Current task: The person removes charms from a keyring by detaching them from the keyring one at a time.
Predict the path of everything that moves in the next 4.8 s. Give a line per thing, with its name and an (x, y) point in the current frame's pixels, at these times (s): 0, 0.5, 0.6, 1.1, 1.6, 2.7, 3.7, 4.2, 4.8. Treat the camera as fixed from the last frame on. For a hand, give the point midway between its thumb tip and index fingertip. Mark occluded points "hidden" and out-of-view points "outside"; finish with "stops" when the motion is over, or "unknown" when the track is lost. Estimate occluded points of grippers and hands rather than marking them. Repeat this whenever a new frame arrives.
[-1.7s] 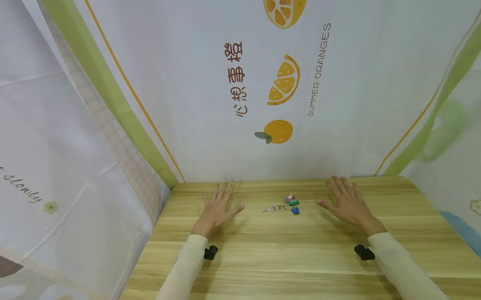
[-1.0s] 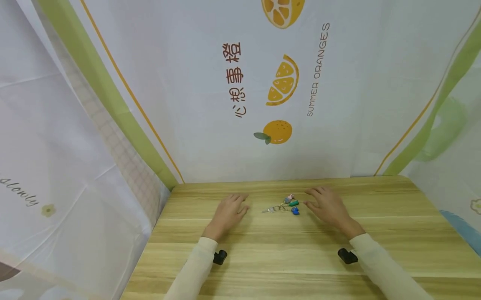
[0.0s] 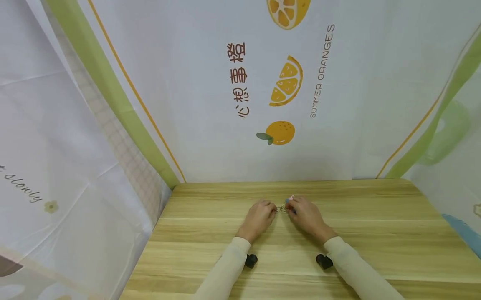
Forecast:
blue charm: (294, 212) (292, 213) hidden hidden hidden (283, 211) stops
green charm: hidden hidden hidden hidden (290, 206) hidden hidden hidden (285, 218)
left hand: (273, 212) (275, 214) (275, 214) (274, 213) (276, 206) (276, 202) (277, 206) (277, 204) (274, 201)
right hand: (284, 212) (282, 214) (283, 214) (283, 211) (279, 206) (281, 202) (282, 205) (282, 206) (279, 202)

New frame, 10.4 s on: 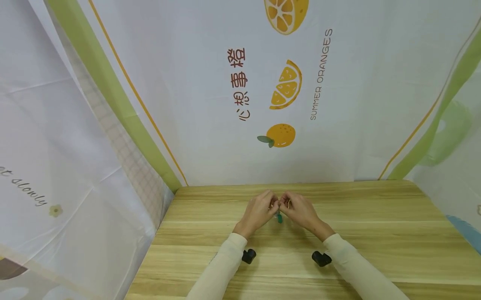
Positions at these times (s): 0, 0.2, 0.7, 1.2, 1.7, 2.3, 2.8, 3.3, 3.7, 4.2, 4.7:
blue charm: (279, 207) (279, 207) (280, 206) (285, 212) (296, 206) (308, 201) (317, 201) (323, 201) (328, 200) (335, 202) (339, 204)
right hand: (277, 206) (278, 206) (280, 204) (286, 202) (296, 196) (309, 193) (318, 192) (325, 191) (329, 191) (336, 193) (344, 195)

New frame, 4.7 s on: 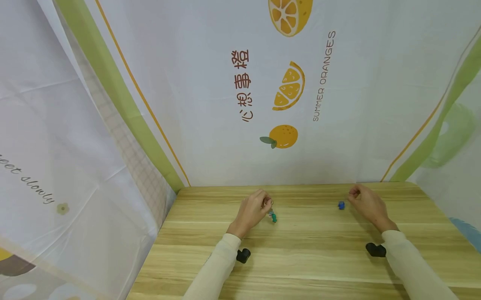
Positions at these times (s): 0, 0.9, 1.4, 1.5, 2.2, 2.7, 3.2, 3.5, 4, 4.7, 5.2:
green charm: (274, 217) (274, 218) (274, 217) (274, 217) (275, 216) (277, 216) (277, 216) (278, 216) (280, 213) stops
right hand: (346, 197) (357, 206) (358, 207) (358, 207) (318, 199) (282, 203) (273, 206) (275, 206) (276, 204) stops

